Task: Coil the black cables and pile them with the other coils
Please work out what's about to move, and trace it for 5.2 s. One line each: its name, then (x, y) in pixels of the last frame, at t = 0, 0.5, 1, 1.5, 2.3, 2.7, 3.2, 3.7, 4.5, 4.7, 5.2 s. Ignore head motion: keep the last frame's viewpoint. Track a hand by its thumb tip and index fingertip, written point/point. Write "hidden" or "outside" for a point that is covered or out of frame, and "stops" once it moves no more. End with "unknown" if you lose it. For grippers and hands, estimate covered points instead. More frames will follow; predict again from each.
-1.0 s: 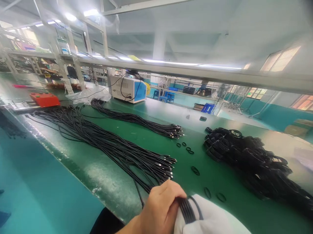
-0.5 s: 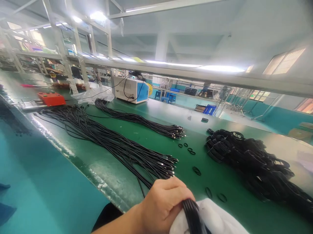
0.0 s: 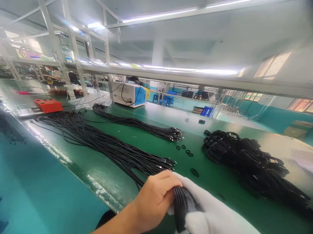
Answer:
black cable: (181, 207) (185, 195) (179, 195) (182, 189) (181, 197) (194, 192) (202, 177) (202, 190) (189, 188) (182, 191) (196, 193)
black rubber band: (195, 172) (195, 172) (195, 172) (195, 172) (195, 172) (195, 172) (179, 163) (172, 182) (177, 190) (181, 199) (180, 203)
left hand: (176, 188)/(186, 195) (175, 185)/(184, 180) (174, 186)/(176, 182) (177, 209)/(178, 211) (171, 186)/(174, 188) (195, 168)/(196, 169) (187, 161)/(182, 164) (174, 175)/(174, 183) (178, 204)/(183, 171) (185, 213)/(187, 178) (174, 190)/(177, 200)
right hand: (181, 203)/(172, 190) (181, 206)/(169, 188) (173, 200)/(168, 197) (179, 185)/(175, 188) (174, 204)/(171, 201) (191, 203)/(176, 183) (193, 173)/(190, 167) (201, 200)/(186, 184) (182, 198)/(178, 171) (173, 201)/(179, 169) (188, 211)/(185, 188)

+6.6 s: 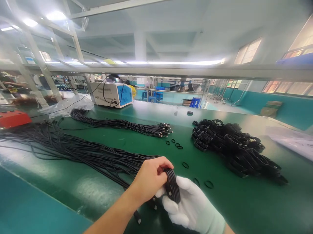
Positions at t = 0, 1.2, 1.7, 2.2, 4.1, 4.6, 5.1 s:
black cable: (172, 186) (167, 186) (165, 186) (164, 183) hidden hidden hidden
left hand: (165, 174)/(173, 172) (167, 185)/(165, 187) (157, 178)/(163, 175) (156, 176)/(166, 175) (123, 161)/(126, 160) (116, 155)/(116, 151) (123, 139)/(133, 135)
right hand: (175, 177)/(161, 189) (165, 190)/(159, 181) (165, 196)/(159, 182) (163, 194)/(156, 181) (170, 164)/(170, 157) unknown

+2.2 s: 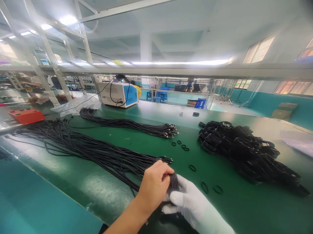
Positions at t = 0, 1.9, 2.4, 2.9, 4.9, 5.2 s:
black cable: hidden hidden hidden (169, 158) (185, 195) (198, 190)
left hand: (163, 177)/(174, 176) (130, 160)/(133, 159) (123, 154)/(123, 150) (133, 138)/(142, 134) (177, 169)/(177, 177) (164, 176)/(165, 184)
right hand: (173, 197)/(165, 182) (177, 165)/(176, 158) unknown

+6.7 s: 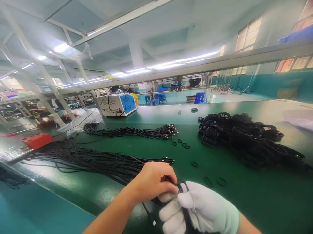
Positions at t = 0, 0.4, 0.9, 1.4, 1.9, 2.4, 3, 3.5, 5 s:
black cable: (184, 205) (193, 180) (180, 204) (183, 190) (185, 182) (176, 207) (179, 213) (176, 205) (180, 219)
left hand: (178, 191)/(176, 189) (164, 177)/(167, 183) (171, 197)/(167, 197) (166, 180)/(170, 187) (175, 197)/(175, 204) (173, 197)/(170, 194) (172, 196)/(170, 198) (166, 191)/(171, 189) (170, 206)/(184, 205)
right hand: (185, 204)/(175, 202) (192, 167)/(184, 164) (176, 206)/(168, 208) (184, 177)/(173, 172) (178, 172)/(172, 167) (170, 204)/(162, 201) (176, 203)/(167, 211) (172, 202)/(162, 212) unknown

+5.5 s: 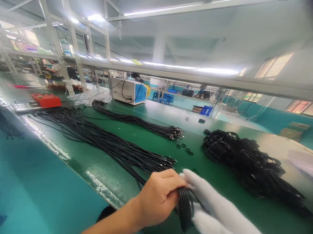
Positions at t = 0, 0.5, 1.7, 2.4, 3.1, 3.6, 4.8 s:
black cable: (185, 207) (187, 194) (183, 193) (222, 174) (205, 171) (211, 185) (183, 181)
black rubber band: (195, 172) (195, 172) (195, 172) (190, 165) (186, 169) (186, 190) (176, 192)
left hand: (177, 190)/(191, 194) (177, 182)/(186, 177) (174, 181)/(176, 181) (193, 164)/(193, 164) (195, 169)/(191, 174) unknown
right hand: (195, 217)/(185, 176) (185, 199)/(171, 189) (178, 193)/(172, 193) (223, 168)/(208, 165) (197, 166)/(195, 163) (218, 205)/(202, 191) (178, 189)/(181, 161)

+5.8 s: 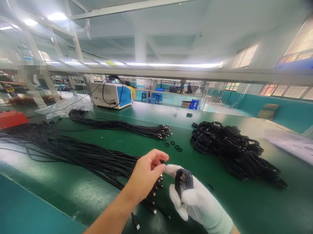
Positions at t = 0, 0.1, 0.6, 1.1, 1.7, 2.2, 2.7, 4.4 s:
black cable: (184, 185) (181, 188) (173, 176) (169, 178) (166, 176) (169, 184) (168, 181) hidden
left hand: (169, 171)/(173, 163) (170, 175)/(179, 163) (172, 165)/(169, 163) (170, 178)/(168, 182) (159, 170)/(169, 167) (161, 181)/(169, 167) (162, 179)/(167, 170) (154, 178)/(155, 176)
right hand: (183, 199)/(168, 172) (183, 200)/(164, 178) (167, 184)/(168, 166) (168, 187)/(163, 174) (165, 189)/(161, 170) (175, 175)/(155, 187) (166, 175)/(160, 180) (178, 163)/(179, 154)

